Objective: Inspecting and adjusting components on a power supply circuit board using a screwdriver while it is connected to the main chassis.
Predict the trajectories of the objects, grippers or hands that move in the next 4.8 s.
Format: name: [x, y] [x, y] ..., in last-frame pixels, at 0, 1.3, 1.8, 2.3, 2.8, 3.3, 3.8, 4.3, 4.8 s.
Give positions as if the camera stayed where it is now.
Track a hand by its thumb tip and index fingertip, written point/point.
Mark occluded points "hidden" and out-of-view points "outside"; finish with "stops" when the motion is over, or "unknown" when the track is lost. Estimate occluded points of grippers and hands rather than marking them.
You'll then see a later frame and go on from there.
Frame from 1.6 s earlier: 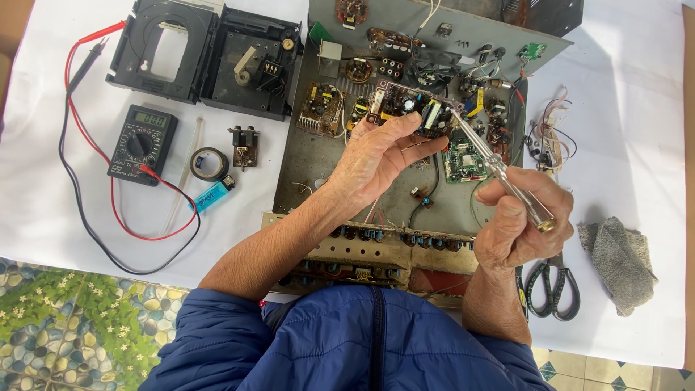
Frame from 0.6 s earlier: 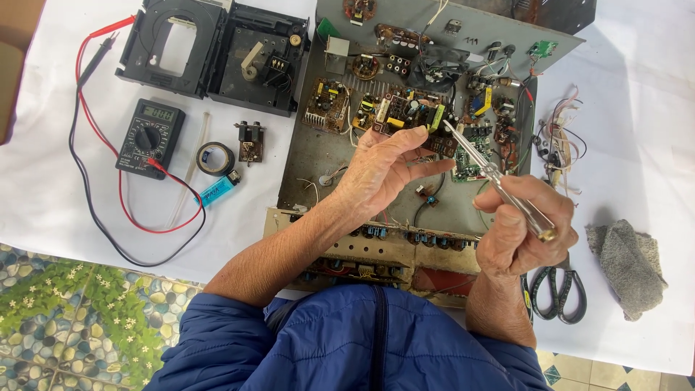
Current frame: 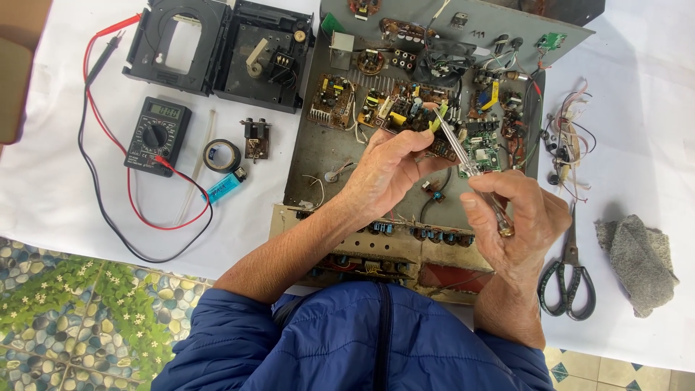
small brown power supply circuit board: [417, 117] [423, 116] [413, 106] [423, 112] [427, 111] [429, 121] [426, 118] [416, 103] [413, 96]
clear-handled tester screwdriver: [472, 173] [481, 159] [479, 163] [478, 158] [477, 159] [473, 155] [488, 158] [472, 164] [483, 172]
left hand: [431, 132]/[424, 151] [429, 129]/[404, 140] [423, 131]/[441, 114] [419, 144]/[435, 117] [412, 126]/[405, 141] [409, 128]/[401, 146] [400, 121]/[393, 145] [393, 101]/[421, 117] [394, 97]/[427, 110]
right hand: [465, 191]/[483, 181] [479, 188]/[485, 162] [471, 187]/[482, 165] [467, 186]/[483, 163] [473, 183]/[493, 169] [467, 184]/[488, 167] [477, 184]/[498, 170] [470, 184]/[486, 172] [482, 188]/[494, 177]

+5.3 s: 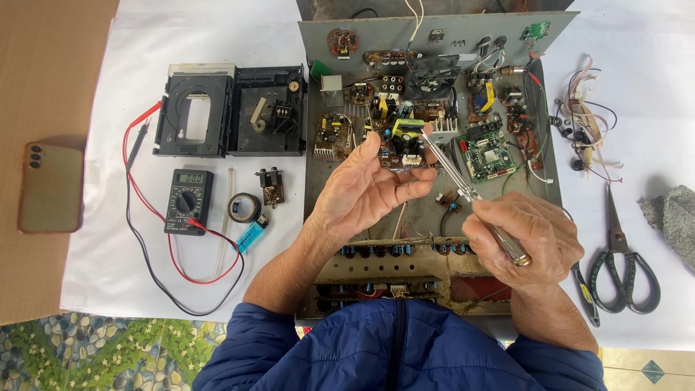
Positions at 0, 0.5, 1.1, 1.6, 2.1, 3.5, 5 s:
small brown power supply circuit board: [399, 133] [389, 124] [399, 130] [406, 138] [408, 140] [398, 116] [382, 110]
clear-handled tester screwdriver: [472, 197] [470, 186] [490, 185] [500, 193] [506, 203] [495, 163] [479, 128]
left hand: [376, 137]/[406, 143] [371, 132]/[387, 149] [384, 137]/[392, 162] [389, 147]/[396, 168] [404, 168]/[424, 117] [408, 128]/[406, 122] [399, 117]/[393, 100]
right hand: [470, 220]/[488, 204] [470, 210]/[490, 196] [497, 212]/[510, 191] [510, 209]/[528, 195] [513, 232]/[523, 214] [493, 183]/[506, 167] [490, 140]/[486, 119]

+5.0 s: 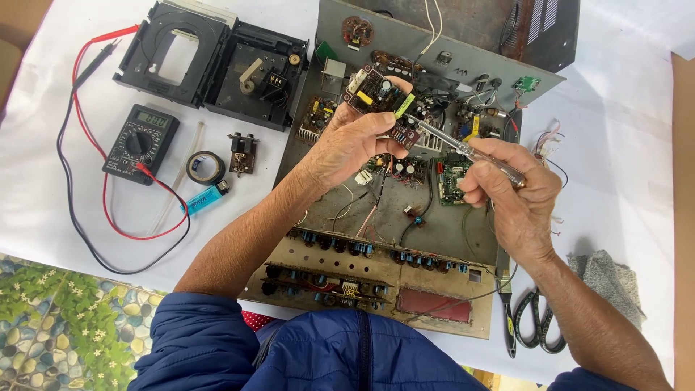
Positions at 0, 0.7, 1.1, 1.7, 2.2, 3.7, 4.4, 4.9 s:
small brown power supply circuit board: [386, 106] [383, 109] [382, 129] [380, 139] [391, 149] [398, 160] [398, 161] [400, 167]
clear-handled tester screwdriver: [468, 151] [459, 169] [457, 164] [491, 163] [473, 176] [495, 140] [490, 141] [515, 142]
left hand: [400, 118]/[399, 100] [408, 135]/[416, 100] [409, 136]/[408, 101] [399, 145]/[398, 110] [390, 152]/[407, 120] [403, 170]/[419, 139] [408, 169]/[414, 140] [373, 174]/[418, 146]
right hand: [476, 164]/[476, 145] [461, 183]/[458, 167] [475, 164]/[470, 141] [498, 174]/[496, 159] [477, 187]/[487, 169] [515, 124]/[508, 125] [501, 126]/[499, 126] [535, 120]/[531, 128]

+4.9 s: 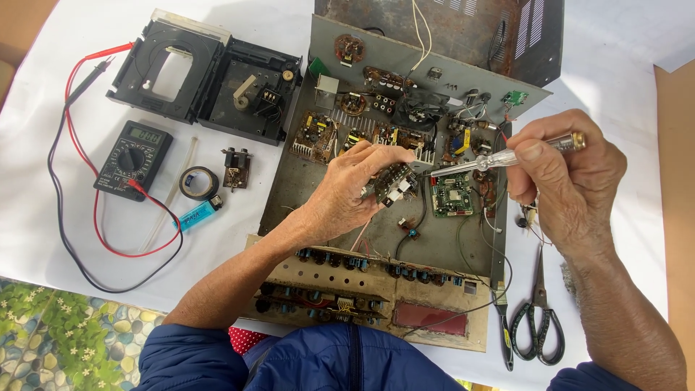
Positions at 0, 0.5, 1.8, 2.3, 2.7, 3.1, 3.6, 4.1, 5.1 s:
small brown power supply circuit board: [392, 182] [389, 181] [382, 203] [379, 201] [380, 198] [378, 185] [378, 177] [381, 185] [368, 190]
clear-handled tester screwdriver: [503, 159] [491, 164] [484, 193] [472, 204] [482, 204] [484, 204] [473, 201] [469, 199] [450, 206]
left hand: [365, 190]/[409, 162] [400, 192]/[410, 165] [363, 193]/[409, 181] [395, 198]/[408, 181] [395, 205]/[407, 180] [392, 205]/[408, 171] [389, 200]/[406, 165] [376, 209]/[405, 154] [359, 208]/[388, 169]
right hand: [522, 138]/[518, 145] [506, 149]/[501, 150] [508, 188]/[506, 178] [480, 208]/[489, 193] [492, 208]/[503, 190] [499, 211]/[533, 195] [493, 211]/[510, 194] [485, 204]/[493, 190] [470, 211]/[472, 200]

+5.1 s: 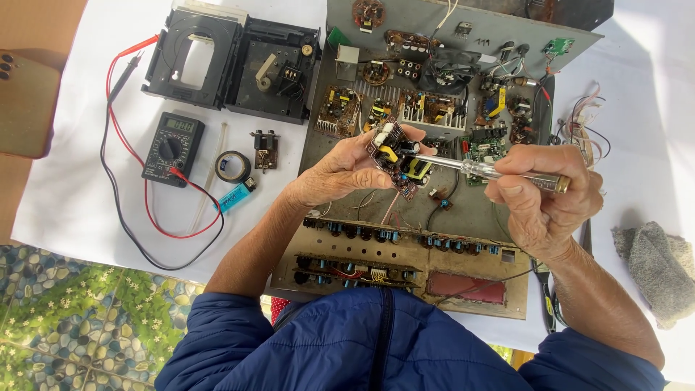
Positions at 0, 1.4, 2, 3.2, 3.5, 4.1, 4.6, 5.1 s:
small brown power supply circuit board: [400, 160] [393, 166] [393, 171] [395, 180] [394, 183] [391, 190] [391, 194] [388, 197]
clear-handled tester screwdriver: [489, 171] [478, 195] [482, 197] [467, 204] [470, 201] [482, 203] [489, 203] [498, 207]
left hand: [391, 179]/[419, 137] [373, 169]/[397, 164] [372, 174]/[412, 151] [375, 179]/[413, 163] [375, 184]/[415, 165] [370, 190]/[416, 177] [369, 196]/[415, 179] [366, 198]/[410, 180]
right hand: [511, 175]/[513, 163] [490, 209]/[494, 198] [500, 211]/[500, 200] [483, 220]/[484, 206] [485, 214]/[484, 201] [504, 215]/[502, 199] [517, 214]/[511, 199] [526, 219]/[516, 203]

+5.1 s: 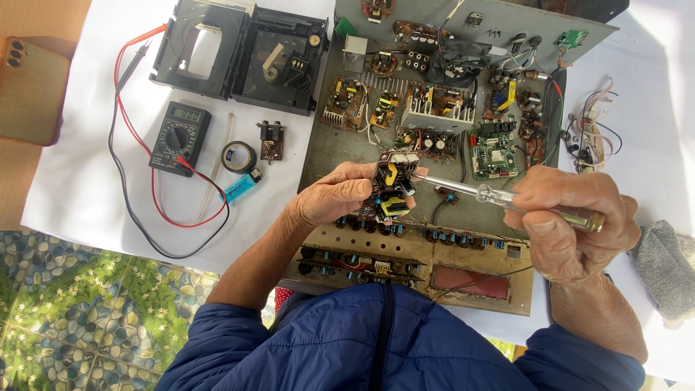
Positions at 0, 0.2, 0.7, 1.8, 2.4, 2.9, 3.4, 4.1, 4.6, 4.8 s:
small brown power supply circuit board: [392, 188] [390, 186] [388, 175] [389, 169] [394, 169] [390, 161] [387, 155] [391, 154] [389, 151] [386, 151]
clear-handled tester screwdriver: [504, 199] [504, 197] [499, 193] [500, 202] [482, 203] [491, 204] [487, 204] [467, 207] [475, 207] [476, 206]
left hand: [370, 188]/[415, 172] [369, 186]/[412, 173] [366, 171]/[418, 163] [367, 164]/[419, 165] [373, 164]/[421, 166] [365, 152]/[420, 153] [363, 142]/[419, 147] [371, 135]/[423, 143] [366, 132]/[420, 141] [364, 131]/[418, 141]
right hand: [532, 212]/[523, 196] [537, 210]/[529, 194] [533, 206]/[521, 193] [527, 212]/[516, 199] [507, 216]/[499, 203] [524, 215]/[516, 201] [516, 216]/[508, 204] [484, 221]/[484, 209] [495, 220]/[493, 209] [501, 219]/[495, 207]

